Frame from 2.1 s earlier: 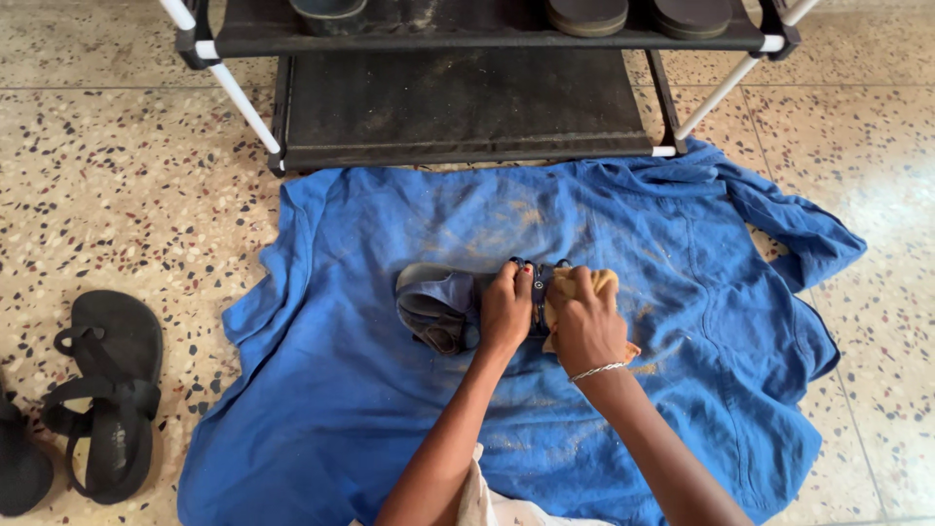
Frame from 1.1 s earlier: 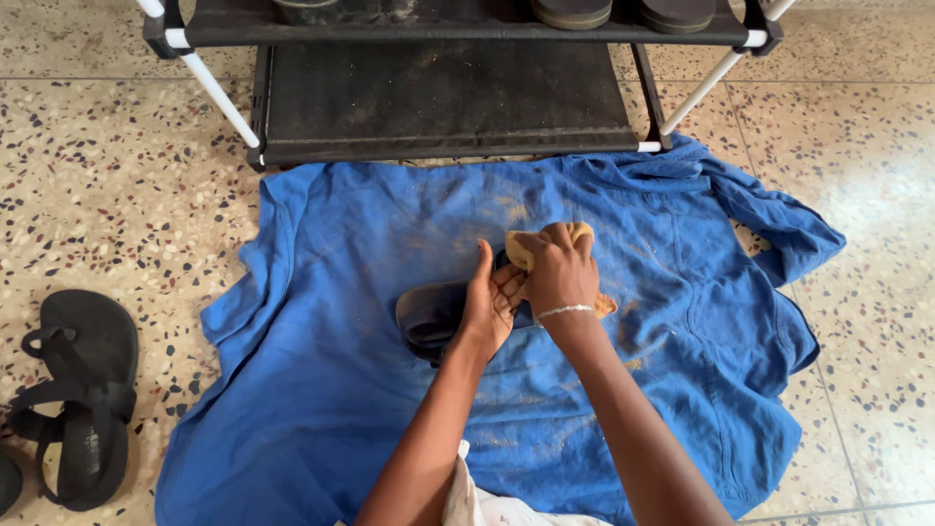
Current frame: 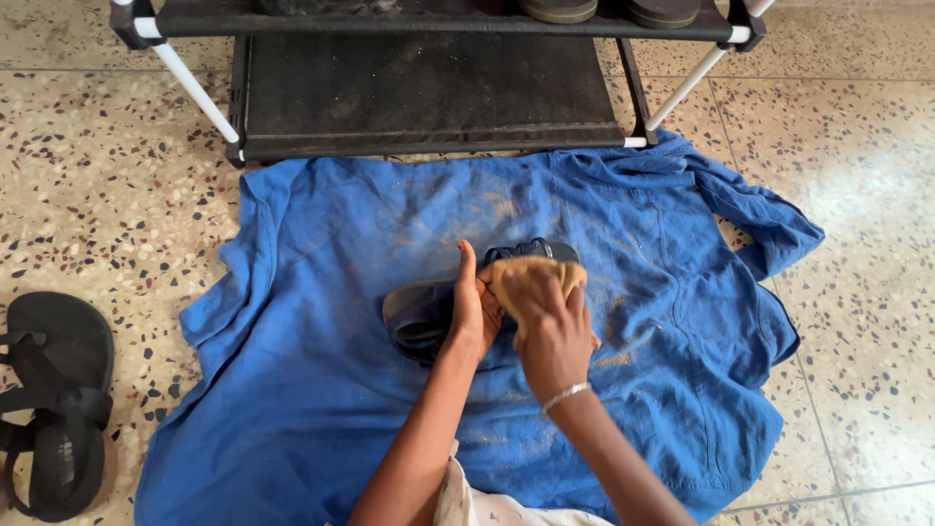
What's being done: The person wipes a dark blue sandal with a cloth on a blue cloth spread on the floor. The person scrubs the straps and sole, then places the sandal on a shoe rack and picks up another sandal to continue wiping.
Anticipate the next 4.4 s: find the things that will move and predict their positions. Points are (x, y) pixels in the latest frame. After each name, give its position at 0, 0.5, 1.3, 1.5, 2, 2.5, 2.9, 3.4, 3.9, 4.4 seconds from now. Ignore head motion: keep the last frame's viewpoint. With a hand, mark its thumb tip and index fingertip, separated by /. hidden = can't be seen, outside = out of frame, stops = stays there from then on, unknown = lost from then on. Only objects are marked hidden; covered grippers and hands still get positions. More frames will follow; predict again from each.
yellow wiping cloth: (538, 285) (544, 276) (549, 315) (552, 321) (550, 314) (550, 326) (551, 327) (553, 320) (560, 292) (558, 261)
right hand: (529, 322)/(508, 275) (536, 310)/(515, 260) (540, 353)/(519, 311) (542, 364)/(523, 321) (545, 357)/(526, 311) (542, 357)/(522, 318) (535, 358)/(517, 316) (536, 351)/(518, 310) (536, 324)/(518, 281) (533, 277)/(515, 240)

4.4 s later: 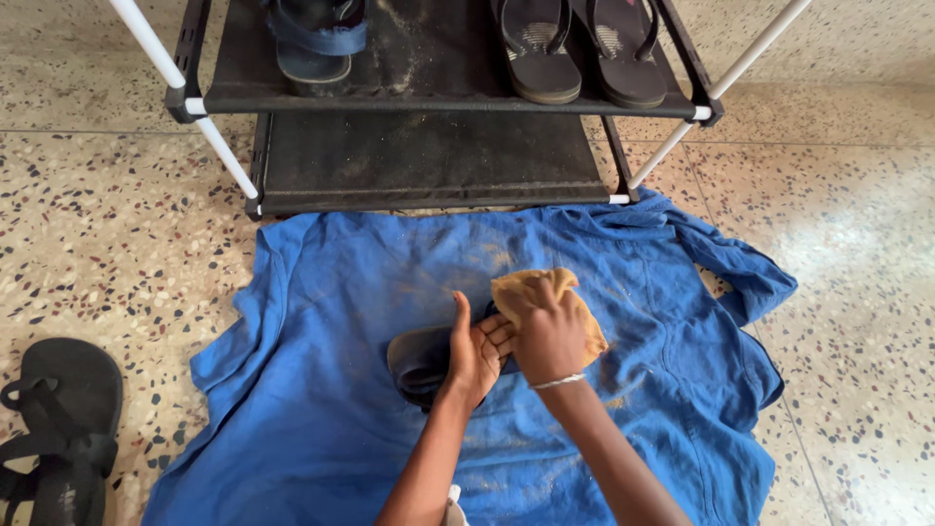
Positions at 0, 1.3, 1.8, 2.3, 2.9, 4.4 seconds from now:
dark blue strapped sandal: (479, 348) (479, 351) (479, 353) (481, 351) (482, 353) (480, 302)
yellow wiping cloth: (548, 307) (556, 289) (555, 345) (549, 377) (557, 395) (489, 333)
left hand: (452, 296)/(517, 311) (441, 299)/(509, 313) (433, 299)/(515, 311) (431, 301)/(519, 312) (433, 302)/(515, 308) (472, 362)/(432, 319)
right hand: (524, 322)/(507, 288) (538, 303)/(517, 282) (567, 366)/(544, 335) (533, 421)/(504, 372) (544, 440)/(511, 404) (467, 355)/(467, 318)

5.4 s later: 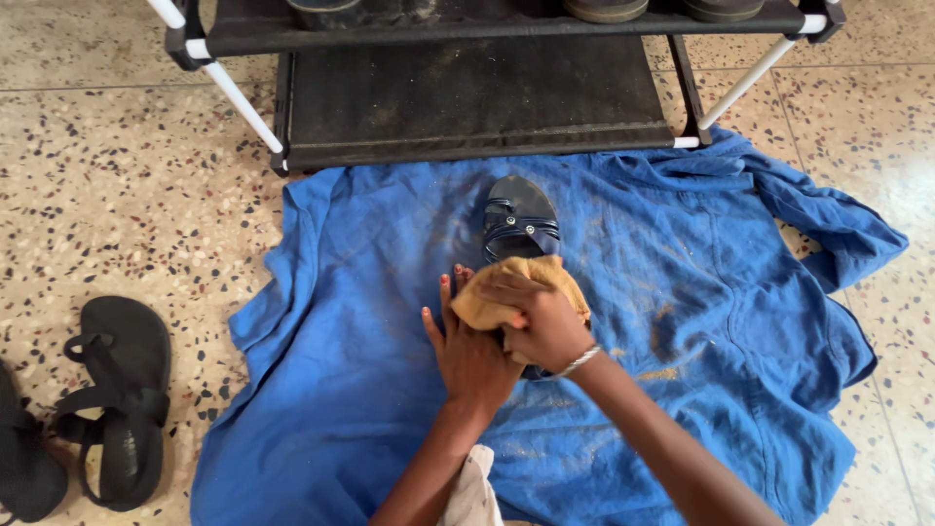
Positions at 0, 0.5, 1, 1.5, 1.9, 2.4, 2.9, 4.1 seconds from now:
dark blue strapped sandal: (522, 263) (540, 281) (531, 272) stops
yellow wiping cloth: (520, 295) (555, 202) (551, 176) (584, 215) (562, 210) (565, 230) (551, 233) (575, 240)
left hand: (533, 327)/(479, 273) (542, 269)/(496, 213) (534, 265)/(496, 214) (538, 269)/(497, 215) (535, 267)/(494, 213) (515, 256)/(489, 214) (526, 267)/(482, 218) (522, 261)/(498, 210)
right hand: (513, 329)/(482, 286) (559, 240)/(545, 194) (547, 216)/(535, 177) (576, 254)/(551, 225) (559, 247)/(534, 214) (547, 269)/(536, 227) (510, 255)/(507, 214) (550, 271)/(541, 230)

